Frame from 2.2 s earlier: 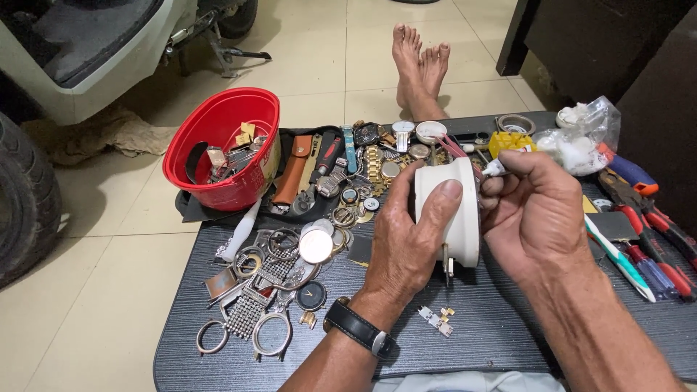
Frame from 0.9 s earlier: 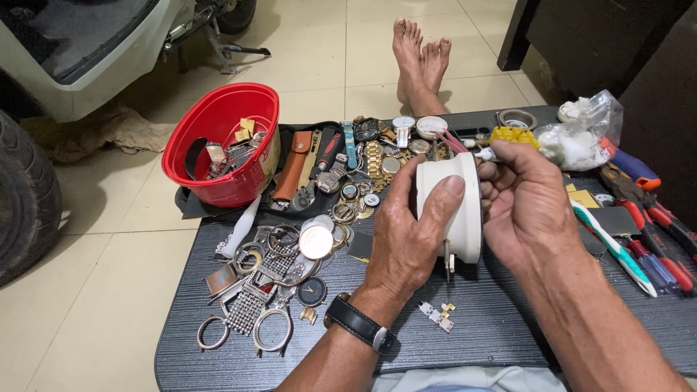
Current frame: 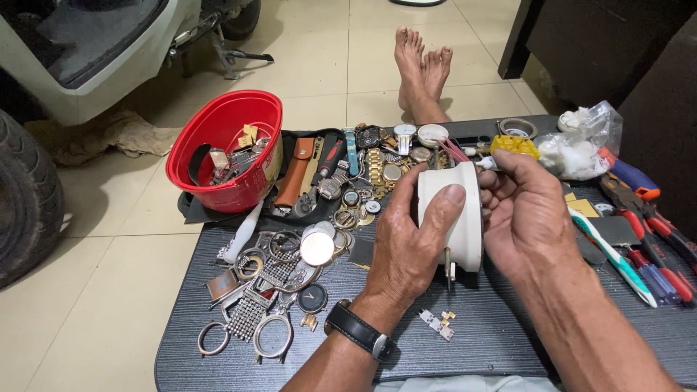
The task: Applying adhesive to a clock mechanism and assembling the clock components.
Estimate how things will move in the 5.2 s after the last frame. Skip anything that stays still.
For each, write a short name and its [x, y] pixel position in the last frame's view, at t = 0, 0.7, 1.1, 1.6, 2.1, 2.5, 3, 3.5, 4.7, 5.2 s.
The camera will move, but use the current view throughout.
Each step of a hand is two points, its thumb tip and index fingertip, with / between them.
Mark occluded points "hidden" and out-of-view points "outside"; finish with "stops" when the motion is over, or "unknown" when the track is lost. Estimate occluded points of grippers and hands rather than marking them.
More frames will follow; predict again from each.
right hand: [505, 157]/[497, 155] [504, 152]/[499, 154] [508, 155]/[501, 154] [503, 155]/[501, 155] [503, 154]/[500, 152] [503, 158]/[497, 166] [507, 159]/[507, 176] [510, 161]/[511, 178] [510, 164]/[506, 181] [509, 154]/[494, 162]

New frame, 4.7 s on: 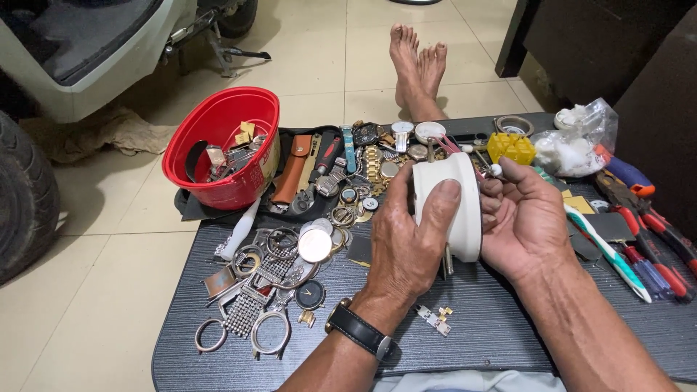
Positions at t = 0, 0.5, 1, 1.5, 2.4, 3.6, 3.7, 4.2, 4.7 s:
small white glue tube: [494, 170] [485, 155] [494, 154] [491, 163] [486, 159] [477, 157] [477, 158] [475, 161] [474, 164]
left hand: [454, 181]/[414, 163] [443, 185]/[432, 174] [446, 187]/[427, 171] [447, 186]/[425, 170] [446, 187]/[428, 171] [446, 186]/[427, 171] [445, 185]/[427, 171] [446, 184]/[429, 171] [455, 178]/[419, 168]
right hand: [507, 159]/[504, 176] [506, 149]/[491, 157] [513, 150]/[503, 159] [511, 153]/[500, 158] [503, 153]/[490, 161] [495, 153]/[487, 163] [497, 153]/[489, 165] [497, 153]/[489, 165] [491, 154]/[490, 177]

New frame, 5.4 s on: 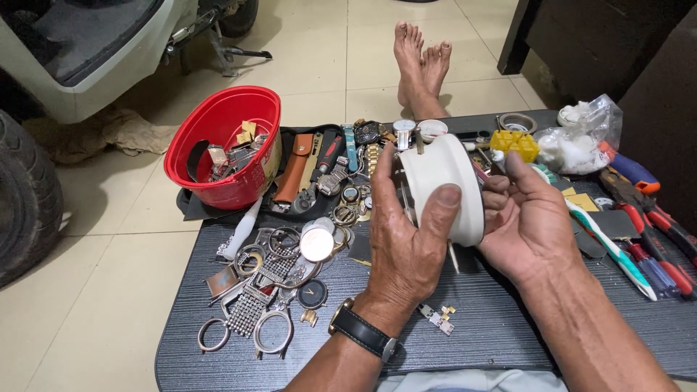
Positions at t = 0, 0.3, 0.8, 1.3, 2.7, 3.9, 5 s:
round white alarm clock with black back: [443, 191] [451, 194] [460, 199] [455, 195] [442, 196] [439, 186] [430, 177]
small white glue tube: [499, 157] [501, 157] [509, 155] [506, 159] [533, 166] [534, 182] [506, 186]
left hand: [450, 193]/[391, 145] [466, 218]/[408, 142] [479, 210]/[413, 140] [468, 205]/[415, 143] [487, 222]/[424, 146] [449, 186]/[398, 149] [402, 153]/[421, 150]
right hand: [516, 154]/[505, 170] [516, 156]/[504, 169] [521, 154]/[511, 155] [528, 150]/[519, 150] [550, 160]/[541, 169] [556, 177]/[545, 180] [526, 184]/[518, 185]

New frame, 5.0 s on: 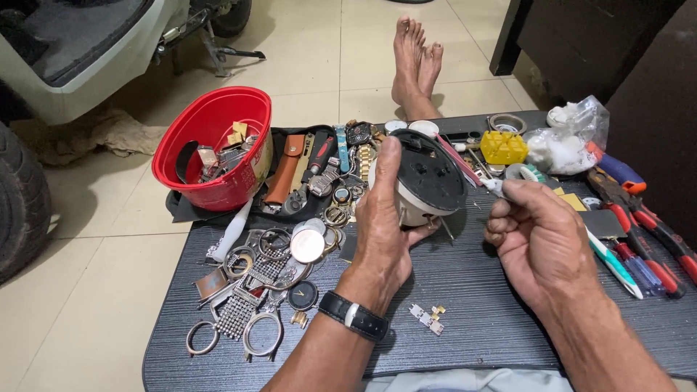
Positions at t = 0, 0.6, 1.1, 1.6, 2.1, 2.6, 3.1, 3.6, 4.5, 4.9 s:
small white glue tube: [495, 186] [493, 186] [479, 195] [476, 194] [478, 194] [489, 189] [485, 191] [485, 191] [514, 189] [514, 191]
left hand: [391, 153]/[412, 150] [434, 191]/[361, 177] [429, 193]/[373, 168] [427, 188]/[367, 170] [425, 187]/[370, 167] [437, 183]/[370, 171] [432, 183]/[374, 172] [429, 180]/[371, 172] [423, 191]/[386, 171] [426, 190]/[373, 170]
right hand: [515, 185]/[508, 185] [513, 184]/[505, 186] [494, 191]/[490, 194] [490, 193]/[486, 193] [492, 192]/[490, 192] [504, 188]/[502, 186] [492, 191]/[492, 186] [494, 191]/[495, 190] [510, 183]/[504, 182] [499, 186]/[497, 184]

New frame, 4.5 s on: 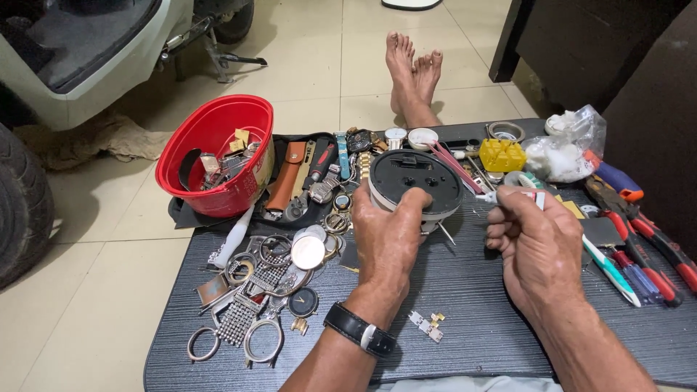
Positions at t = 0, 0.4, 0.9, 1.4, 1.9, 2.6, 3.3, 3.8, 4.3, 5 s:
small white glue tube: [512, 197] [512, 199] [510, 196] [510, 197] [504, 198] [506, 195] [492, 194] [492, 200] [495, 195] [502, 182]
right hand: [508, 192]/[502, 190] [498, 194]/[496, 192] [495, 193]/[494, 189] [493, 194]/[493, 189] [496, 195]/[490, 192] [500, 193]/[504, 181] [481, 197]/[488, 192] [484, 203]/[489, 200] [510, 198]/[513, 194] [495, 180]/[492, 183]

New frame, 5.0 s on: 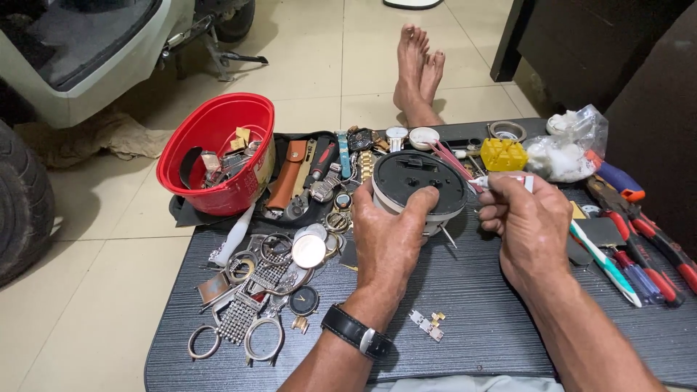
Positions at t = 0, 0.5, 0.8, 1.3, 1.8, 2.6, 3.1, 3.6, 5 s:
round white alarm clock with black back: [420, 188] [420, 189] [421, 188] [420, 189] [421, 188] [422, 190] [434, 197] [430, 197] [440, 202]
small white glue tube: [503, 181] [492, 189] [489, 195] [482, 202] [485, 200] [491, 197] [499, 198] [511, 210] [512, 207]
left hand: [431, 195]/[379, 178] [430, 194]/[380, 178] [430, 194]/[381, 179] [430, 193]/[378, 180] [431, 191]/[377, 179] [398, 183]/[377, 177] [420, 191]/[387, 183] [424, 197]/[384, 195] [398, 184]/[384, 187]
right hand: [496, 179]/[494, 181] [498, 184]/[494, 187] [501, 188]/[498, 192] [497, 195]/[488, 197] [498, 192]/[491, 196] [506, 189]/[500, 188] [515, 190]/[508, 188] [528, 203]/[522, 202] [528, 200]/[522, 197]

